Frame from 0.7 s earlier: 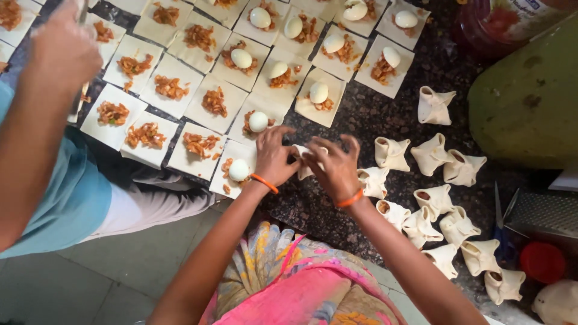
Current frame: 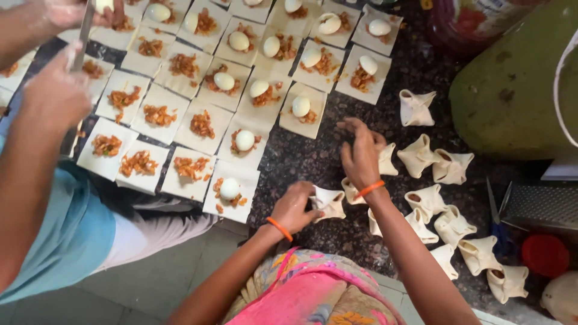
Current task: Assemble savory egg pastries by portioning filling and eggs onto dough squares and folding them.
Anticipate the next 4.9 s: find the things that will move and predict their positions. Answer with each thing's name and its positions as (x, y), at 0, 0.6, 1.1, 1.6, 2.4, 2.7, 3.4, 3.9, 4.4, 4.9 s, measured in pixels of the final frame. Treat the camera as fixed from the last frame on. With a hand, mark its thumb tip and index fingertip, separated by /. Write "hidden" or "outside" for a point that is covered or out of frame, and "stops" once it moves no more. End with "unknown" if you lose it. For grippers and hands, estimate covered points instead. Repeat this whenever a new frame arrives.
dough square with egg and filling: (303, 109) (302, 111) (306, 106) (302, 101) (309, 113) (310, 116) (314, 120) (317, 144) stops
left hand: (318, 203)/(311, 190) (288, 133)/(283, 117) (290, 112)/(294, 106) (303, 106)/(298, 107) (307, 124)/(307, 117) (311, 124)/(309, 118) (312, 125)/(306, 118) (322, 139)/(313, 117) (333, 93)/(339, 79) (362, 65)/(361, 63)
right hand: (349, 145)/(349, 122) (319, 104)/(327, 100) (319, 98)/(323, 93) (310, 114)/(310, 105) (314, 117)/(319, 110) (312, 100)/(320, 96) (337, 141)/(324, 122) (394, 94)/(404, 73) (381, 73)/(393, 62) (370, 63)/(378, 55)

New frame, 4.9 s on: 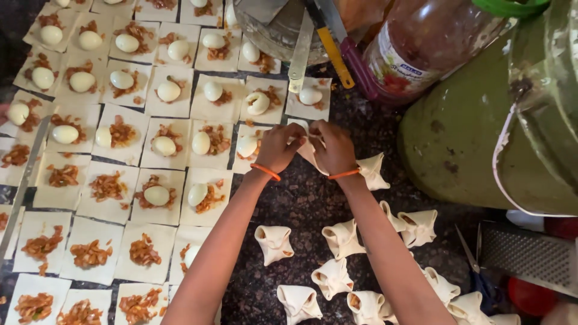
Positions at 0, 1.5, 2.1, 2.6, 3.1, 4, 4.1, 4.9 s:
dough square with egg and filling: (307, 144) (309, 151) (313, 156) (307, 207) stops
left hand: (303, 140)/(302, 138) (312, 154)/(303, 143) (309, 157)/(303, 156) (270, 178)/(264, 182) (240, 174)/(236, 161) (237, 149)/(241, 149) (241, 147)/(245, 147) (251, 140)/(245, 144)
right hand: (311, 137)/(316, 129) (314, 137)/(315, 135) (347, 179)/(324, 170) (299, 154)/(291, 140) (261, 165)/(242, 155) (276, 134)/(278, 124) (279, 132)/(285, 124) (271, 167)/(270, 152)

